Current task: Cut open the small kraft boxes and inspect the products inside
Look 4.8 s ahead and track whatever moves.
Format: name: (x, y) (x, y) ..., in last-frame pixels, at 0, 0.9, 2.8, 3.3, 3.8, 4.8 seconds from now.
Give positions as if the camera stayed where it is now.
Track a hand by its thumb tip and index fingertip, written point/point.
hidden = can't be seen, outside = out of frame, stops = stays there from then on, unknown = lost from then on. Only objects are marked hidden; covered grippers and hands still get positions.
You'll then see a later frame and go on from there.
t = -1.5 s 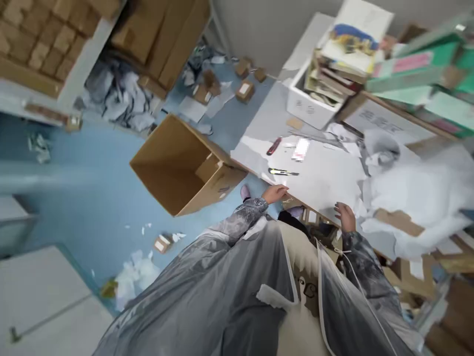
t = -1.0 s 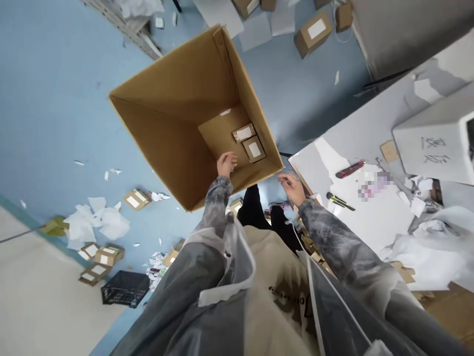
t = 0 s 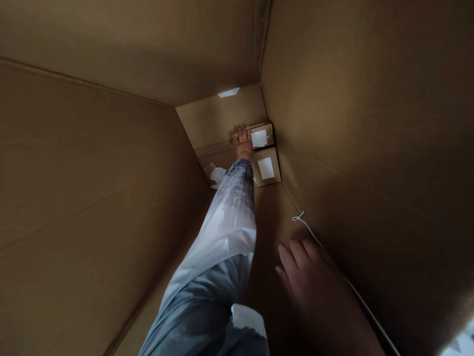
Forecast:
small kraft box with white label: (257, 137) (240, 133) (420, 340) (407, 325) (409, 330) (399, 310)
yellow and black utility knife: hidden hidden (414, 308) (425, 331) (435, 352) (426, 327)
left hand: (265, 145)/(248, 127) (244, 151)/(227, 132) (403, 307)/(402, 279) unknown
right hand: (279, 263)/(277, 253) (279, 235)/(277, 232) (421, 347)/(397, 315) (411, 330)/(386, 308) (412, 329)/(389, 306) (400, 317)/(382, 297)

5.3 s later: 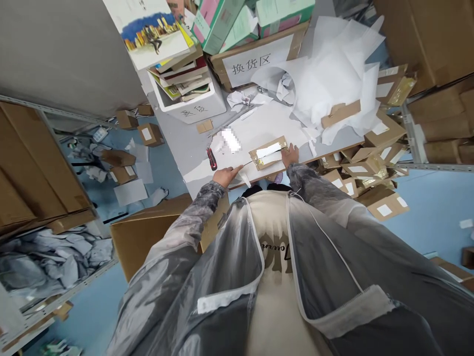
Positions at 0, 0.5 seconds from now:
right hand: (281, 149)/(285, 142) (272, 153)/(271, 143)

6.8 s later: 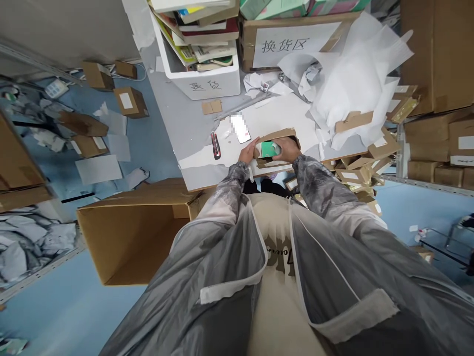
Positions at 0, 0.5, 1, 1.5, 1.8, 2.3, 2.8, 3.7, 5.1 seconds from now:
small kraft box with white label: (277, 144) (277, 144) (270, 128) (280, 116) stops
green product box: (268, 149) (271, 146) (316, 123) (299, 122) (297, 120) (313, 135) (305, 151) (244, 150) hidden
light blue thermos bottle: hidden hidden hidden hidden hidden hidden hidden (309, 135) (298, 161)
left hand: (259, 139)/(259, 137) (272, 155)/(261, 136) (274, 140)/(258, 120) (298, 127)/(275, 115) (298, 127)/(272, 119) (333, 149)/(312, 118) (333, 170)/(314, 128) (228, 157)/(229, 162) unknown
right hand: (272, 157)/(269, 144) (269, 159)/(275, 142) (329, 117)/(317, 117) (318, 124)/(319, 132) (357, 100)/(346, 102) (323, 112)/(302, 125) (308, 125)/(291, 136) (326, 128)/(323, 133) (290, 179)/(288, 147)

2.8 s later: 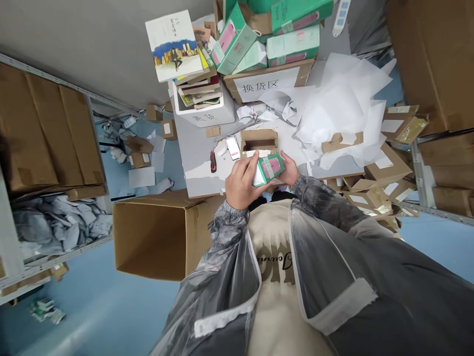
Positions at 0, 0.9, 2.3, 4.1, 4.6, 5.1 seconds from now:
green product box: (268, 168) (229, 166) hidden (262, 164) (259, 173) (260, 163)
light blue thermos bottle: hidden (289, 155) (249, 176) (222, 183) (230, 195) (226, 198)
left hand: (278, 185)/(260, 149) (212, 171)/(219, 175) unknown
right hand: (278, 146)/(267, 155) (303, 149)/(302, 154) (240, 190)/(244, 164) (255, 167)/(261, 164) (258, 162)/(257, 170) (254, 164)/(258, 163)

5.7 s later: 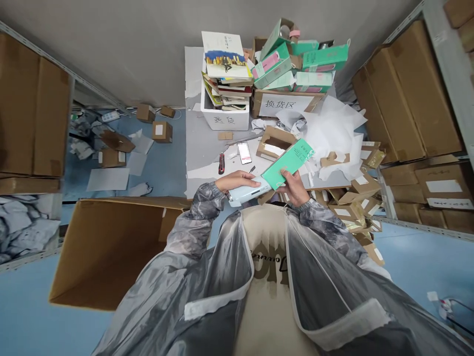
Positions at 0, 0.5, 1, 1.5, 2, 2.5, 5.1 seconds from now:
green product box: (287, 164) (291, 159) (283, 164) (286, 153) (303, 143) (308, 137) (262, 21)
light blue thermos bottle: (249, 192) (255, 180) hidden hidden hidden hidden hidden
left hand: (262, 185)/(258, 184) (268, 161)/(265, 174) (254, 142)/(269, 152) (279, 151)/(270, 154) (324, 164)/(310, 127) (331, 144)/(315, 116) unknown
right hand: (278, 168)/(285, 165) (282, 159)/(280, 165) (276, 162)/(272, 167) (295, 149)/(291, 151) (310, 139)/(298, 147) (313, 131)/(299, 139) unknown

